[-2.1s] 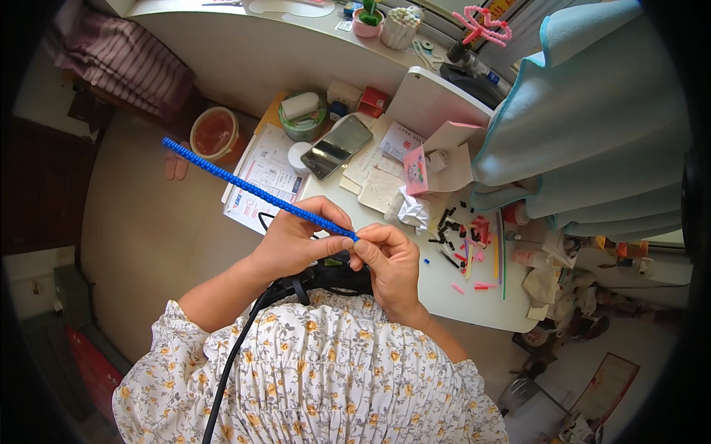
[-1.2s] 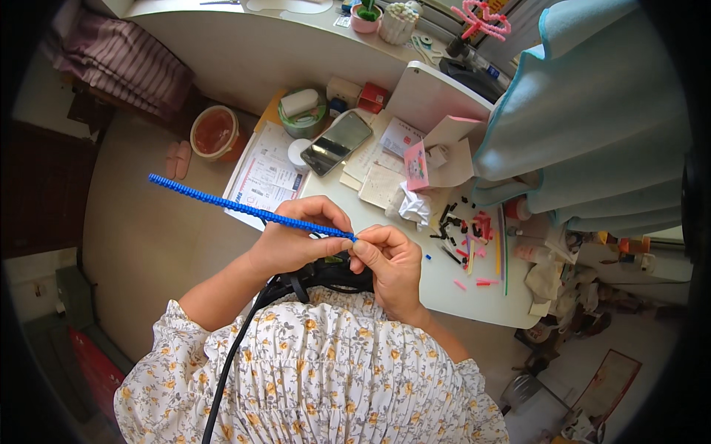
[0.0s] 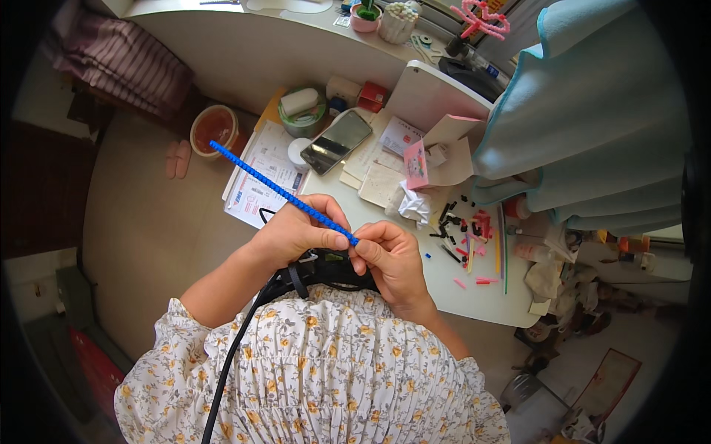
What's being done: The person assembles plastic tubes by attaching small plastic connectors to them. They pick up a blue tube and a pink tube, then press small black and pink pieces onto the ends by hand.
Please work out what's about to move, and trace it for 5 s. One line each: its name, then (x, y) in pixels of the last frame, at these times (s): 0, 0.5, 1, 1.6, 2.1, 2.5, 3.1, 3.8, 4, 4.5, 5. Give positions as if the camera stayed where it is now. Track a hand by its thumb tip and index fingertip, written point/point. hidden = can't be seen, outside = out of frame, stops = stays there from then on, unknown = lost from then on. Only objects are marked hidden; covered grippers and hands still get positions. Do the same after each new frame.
long blue tube: (283, 193) (282, 192) (276, 191) (281, 190) (282, 190) (280, 184) (289, 176) stops
left hand: (347, 242)/(337, 227) (348, 243)/(339, 227) (349, 241)/(340, 226) (349, 244)/(339, 230) (347, 233)/(343, 221) (347, 228)/(346, 218) (346, 217)/(347, 211) (351, 222)/(346, 214) (352, 230)/(345, 216) stops

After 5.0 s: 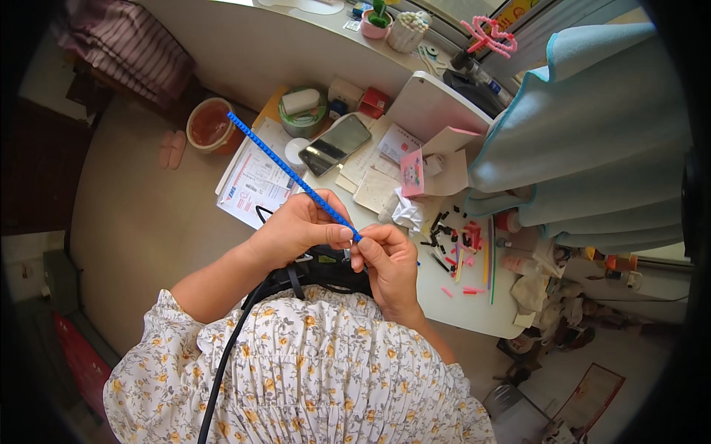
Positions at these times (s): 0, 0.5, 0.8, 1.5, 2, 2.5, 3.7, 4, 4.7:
long blue tube: (293, 175) (287, 173) (275, 172) (272, 166) (293, 170) (298, 173) (293, 176) (294, 175) (301, 180)
small blue connector: (420, 263) (420, 263) (420, 263) (420, 263) (420, 263) (420, 263) (418, 258) (417, 250) (369, 244)
left hand: (351, 233)/(343, 221) (350, 239)/(341, 222) (350, 243)/(341, 225) (348, 242)/(342, 223) (350, 234)/(346, 218) (351, 233)/(348, 218) (331, 221)/(323, 205) (331, 226)/(326, 208) (349, 232)/(348, 223)
right hand: (363, 240)/(360, 236) (363, 242)/(361, 237) (361, 245)/(359, 240) (362, 242)/(360, 239) (360, 240)/(361, 235) (361, 239)/(361, 233) (415, 259)/(414, 257) (419, 252)/(416, 246) (376, 248)/(371, 237)

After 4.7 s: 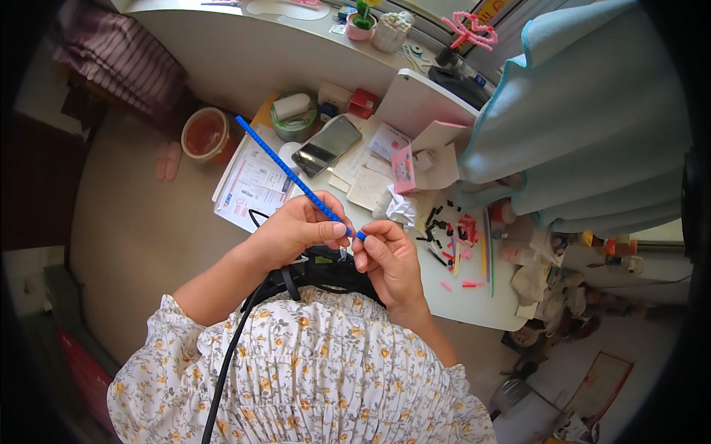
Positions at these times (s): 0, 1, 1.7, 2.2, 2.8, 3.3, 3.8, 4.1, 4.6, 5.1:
long blue tube: (293, 178) (298, 180) (295, 179) (292, 177) (292, 175) (294, 176) (292, 176) (290, 173) (282, 169) (270, 180)
left hand: (342, 226)/(341, 218) (344, 222)/(341, 219) (345, 224)/(340, 220) (348, 228)/(338, 220) (348, 229)/(339, 219) (349, 229)/(341, 220) (349, 231)/(341, 219) (350, 233)/(340, 219) stops

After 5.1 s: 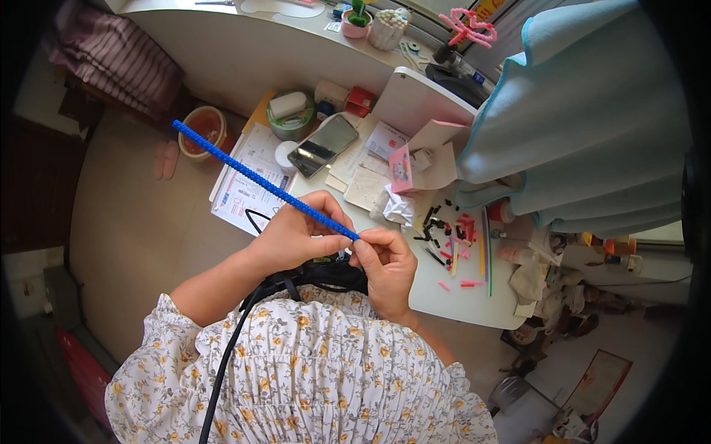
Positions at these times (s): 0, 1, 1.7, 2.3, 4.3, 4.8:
long blue tube: (264, 183) (289, 179) (294, 175) (310, 173) (362, 226) (466, 258)
left hand: (346, 242)/(338, 224) (348, 239)/(337, 218) (345, 212)/(346, 218) (333, 189)/(336, 191) (345, 186)/(344, 178) (353, 190)/(354, 185)
right hand: (358, 245)/(360, 239) (352, 243)/(355, 235) (355, 241)/(359, 230) (376, 242)/(374, 235) (397, 272)/(405, 269) (462, 305)/(467, 304)

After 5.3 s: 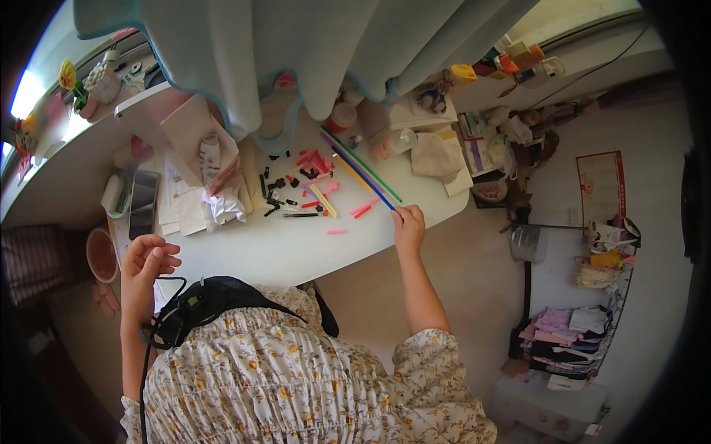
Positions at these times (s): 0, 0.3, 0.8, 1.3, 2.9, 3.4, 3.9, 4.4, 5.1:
long blue tube: (363, 178) (354, 170) (354, 168) (354, 169) (349, 165) stops
short pink tube: (362, 211) (362, 211) (362, 211) (362, 211) (362, 211) (362, 211) (361, 207) (367, 200) (175, 257)
left hand: (158, 247)/(163, 243) (156, 249)/(162, 245) (151, 247)/(157, 244) (154, 247)/(160, 244) (150, 253)/(156, 250) (148, 254)/(154, 250) (141, 255)/(148, 249) (140, 254)/(146, 250) (187, 273)/(190, 245)
right hand: (394, 213)/(398, 210) (387, 203)/(390, 199) (388, 205)/(391, 199) (386, 211)/(387, 204) (397, 208)/(401, 198) (385, 212)/(386, 202) (374, 205)/(370, 200) (374, 206)/(377, 200) (198, 268)/(187, 262)

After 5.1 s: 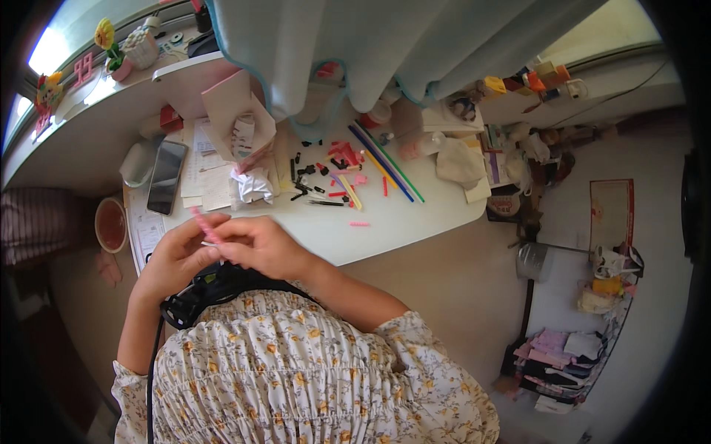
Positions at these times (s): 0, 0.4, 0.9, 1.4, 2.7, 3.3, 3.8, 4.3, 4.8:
short pink tube: (206, 226) (187, 230) (150, 230) (143, 262) (120, 237) (151, 216) (154, 229) (151, 231) (155, 224)
short black tube: (328, 203) (328, 203) (328, 203) (328, 203) (320, 263) (340, 235) (348, 186) (356, 138) (356, 138)
left hand: (217, 244)/(222, 217) (191, 233)/(200, 218) (151, 226)/(159, 221) (154, 257)/(165, 254) (128, 244)/(138, 240) (159, 222)/(168, 222) (159, 233)/(169, 233) (161, 237)/(168, 234) (166, 233)/(175, 230)
right hand: (228, 241)/(217, 233) (218, 242)/(212, 238) (367, 174)/(371, 162) (372, 171)/(370, 164) (326, 228)/(333, 213) (337, 240)/(334, 229) (336, 154)/(338, 145) (286, 141)/(286, 138) (308, 143)/(310, 142)

